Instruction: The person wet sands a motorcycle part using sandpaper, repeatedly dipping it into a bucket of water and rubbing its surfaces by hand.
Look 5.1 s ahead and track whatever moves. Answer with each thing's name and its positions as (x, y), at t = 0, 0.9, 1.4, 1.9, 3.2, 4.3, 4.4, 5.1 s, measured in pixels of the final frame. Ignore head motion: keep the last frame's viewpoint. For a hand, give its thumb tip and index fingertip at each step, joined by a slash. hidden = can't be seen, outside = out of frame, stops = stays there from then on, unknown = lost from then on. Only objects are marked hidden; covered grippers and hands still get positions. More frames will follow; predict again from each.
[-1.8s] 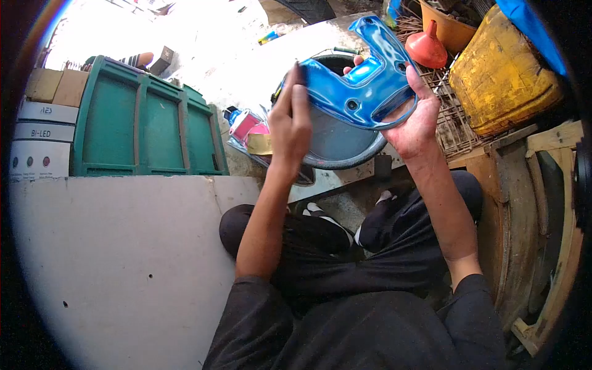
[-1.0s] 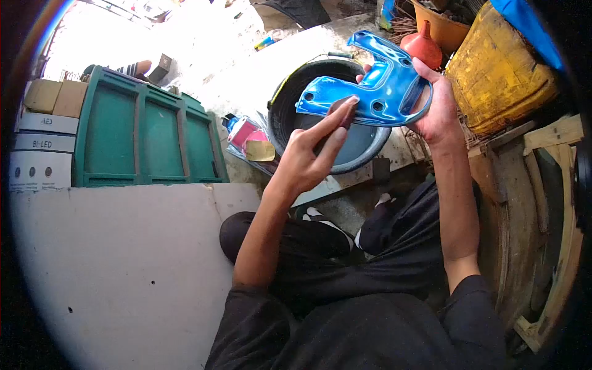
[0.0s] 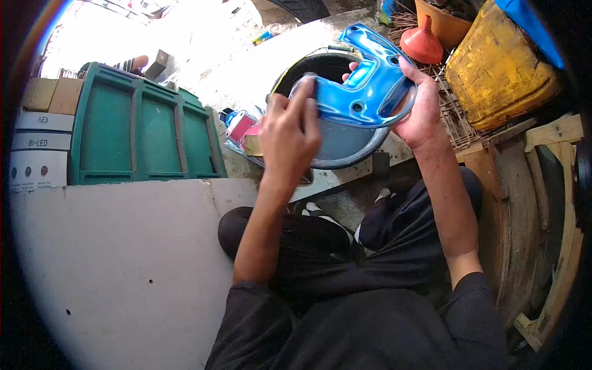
folded reddish-brown sandpaper: (308, 88) (351, 100) (296, 82) (358, 105) (299, 85) (360, 107) (355, 97) (355, 100)
left hand: (310, 106)/(307, 85) (351, 125)/(355, 97) (304, 96)/(301, 78) (356, 129)/(360, 102) (308, 99)/(303, 79) (349, 122)/(345, 94) (350, 120)/(347, 92) (354, 124)/(357, 95)

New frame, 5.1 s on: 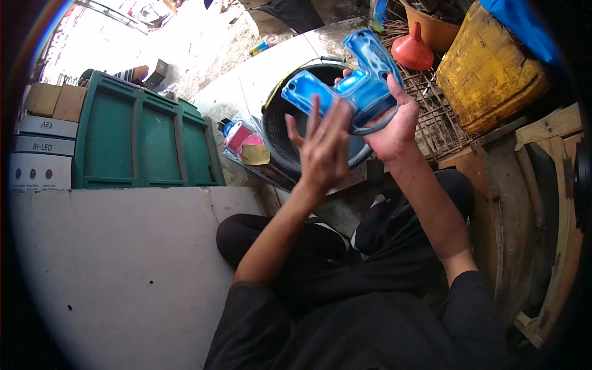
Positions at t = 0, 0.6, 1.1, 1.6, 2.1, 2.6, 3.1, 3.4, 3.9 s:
blue U-shaped motorcycle cover: (360, 92) (354, 94) (355, 94) (352, 97) (349, 98) (348, 94) (303, 105) (317, 135) hidden
folded reddish-brown sandpaper: (342, 109) (313, 103) (350, 115) (306, 94) (276, 87) (343, 110) (274, 99) (266, 105) (297, 111)
left hand: (342, 132)/(344, 105) (321, 123)/(314, 96) (341, 135)/(341, 107) (312, 115)/(309, 87) (278, 100)/(277, 83) (341, 131)/(345, 108) (267, 107)/(271, 104) (260, 113)/(266, 114) (298, 116)/(293, 120)
right hand: (392, 75)/(357, 67) (393, 76)/(358, 69) (393, 81)/(358, 72) (394, 83)/(356, 75) (392, 78)/(353, 72) (376, 82)/(344, 78) (306, 127)/(302, 103) (312, 158)/(318, 119) (313, 149)/(324, 138)

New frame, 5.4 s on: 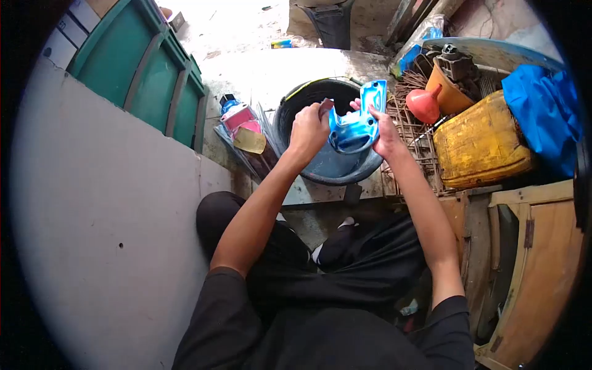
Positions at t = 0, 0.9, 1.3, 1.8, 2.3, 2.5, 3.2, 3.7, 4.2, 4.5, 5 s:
blue U-shaped motorcycle cover: (352, 128) (370, 123) (363, 125) (363, 124) (365, 116) (355, 128) (364, 124) (361, 125) (368, 123) (367, 127) (362, 130)
folded reddish-brown sandpaper: (326, 107) (354, 110) (327, 98) (332, 108) (359, 125) (317, 92) (330, 103) (326, 96) (346, 114) (341, 115) (324, 94)
left hand: (326, 114)/(322, 113) (358, 131)/(351, 104) (344, 117)/(331, 93) (351, 123)/(330, 98) (375, 154)/(364, 118) (341, 113)/(334, 89) (353, 122)/(331, 95) (342, 108)/(325, 88) (361, 132)/(343, 104) (358, 130)/(335, 103) (340, 104)/(319, 86)
right hand: (368, 102)/(356, 100) (390, 97)/(374, 93) (383, 101)/(368, 94) (383, 100)/(368, 93) (393, 95)/(375, 92) (384, 98)/(363, 96) (393, 97)/(374, 93) (386, 98)/(370, 95) (388, 100)/(374, 94) (384, 100)/(369, 94) (381, 103)/(364, 96)

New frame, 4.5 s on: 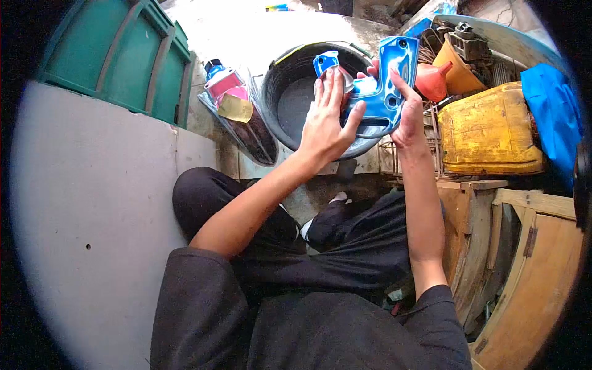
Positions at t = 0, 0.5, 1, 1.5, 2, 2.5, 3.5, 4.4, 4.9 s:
blue U-shaped motorcycle cover: (369, 99) (363, 102) (366, 102) (367, 97) (378, 90) (377, 90) (375, 88) (367, 87) (365, 84)
folded reddish-brown sandpaper: (339, 83) (320, 58) (333, 75) (326, 60) (362, 100) (341, 87) (360, 94) (349, 89) (342, 83)
left hand: (358, 102)/(332, 69) (338, 70)/(314, 48) (353, 90)/(327, 62) (346, 76)/(319, 51) (383, 139)/(370, 94) (369, 103)/(345, 76) (379, 130)/(363, 82) (372, 114)/(354, 75) (368, 106)/(351, 70)
right hand: (392, 70)/(373, 62) (388, 73)/(368, 63) (385, 73)/(366, 68) (400, 72)/(380, 60) (410, 75)/(395, 64) (413, 75)/(396, 64) (405, 74)/(380, 60) (392, 71)/(368, 57) (385, 71)/(364, 62)

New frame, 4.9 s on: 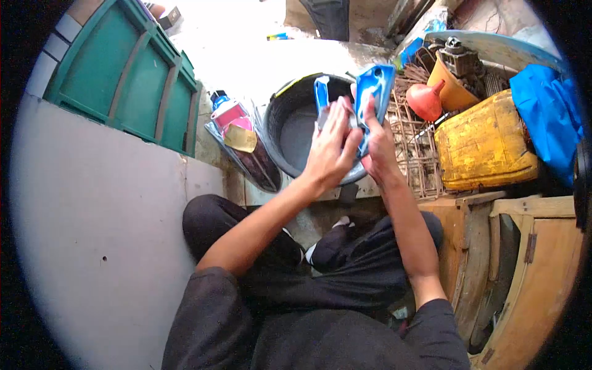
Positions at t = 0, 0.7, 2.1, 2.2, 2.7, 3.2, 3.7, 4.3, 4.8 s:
blue U-shaped motorcycle cover: (355, 114) (358, 117) (340, 122) (347, 122) stops
folded reddish-brown sandpaper: (334, 115) (345, 119) (326, 122) (336, 129) (337, 129) (335, 125) (331, 124) (337, 128) (333, 124)
left hand: (358, 135)/(343, 102) (352, 135)/(347, 107) (337, 124)/(326, 109) (347, 138)/(338, 119) (347, 138)/(342, 122) (343, 133)/(336, 118) (337, 125)/(333, 115) (347, 140)/(340, 121) (347, 137)/(339, 116)
right hand: (372, 101)/(354, 93) (372, 103)/(354, 96) (349, 113)/(332, 114) (355, 110)/(338, 112) (354, 113)/(338, 115) (353, 111)/(337, 114) (351, 110)/(335, 116) (360, 109)/(343, 114) (358, 107)/(346, 106)

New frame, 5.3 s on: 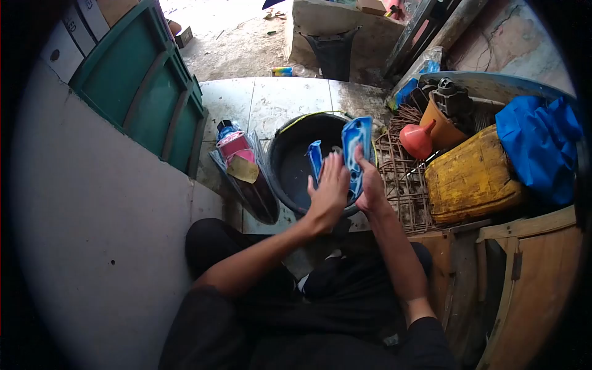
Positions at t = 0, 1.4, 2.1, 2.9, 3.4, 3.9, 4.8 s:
blue U-shaped motorcycle cover: (347, 164) (360, 162) (365, 161) (361, 160) (359, 160) (361, 165) (353, 156)
folded reddish-brown sandpaper: (333, 161) (344, 174) (350, 174) (355, 175) (341, 157) (348, 161) (355, 169)
left hand: (344, 174)/(333, 155) (357, 194)/(348, 167) (361, 196)/(357, 169) (368, 208)/(361, 171) (359, 183)/(347, 151) (364, 193)/(357, 156) (365, 198)/(361, 164)
right hand: (356, 147)/(343, 149) (392, 146)/(370, 134) (397, 146)/(381, 134) (393, 145)/(376, 133) (415, 146)/(373, 130) (402, 136)/(364, 129) (382, 139)/(372, 128)

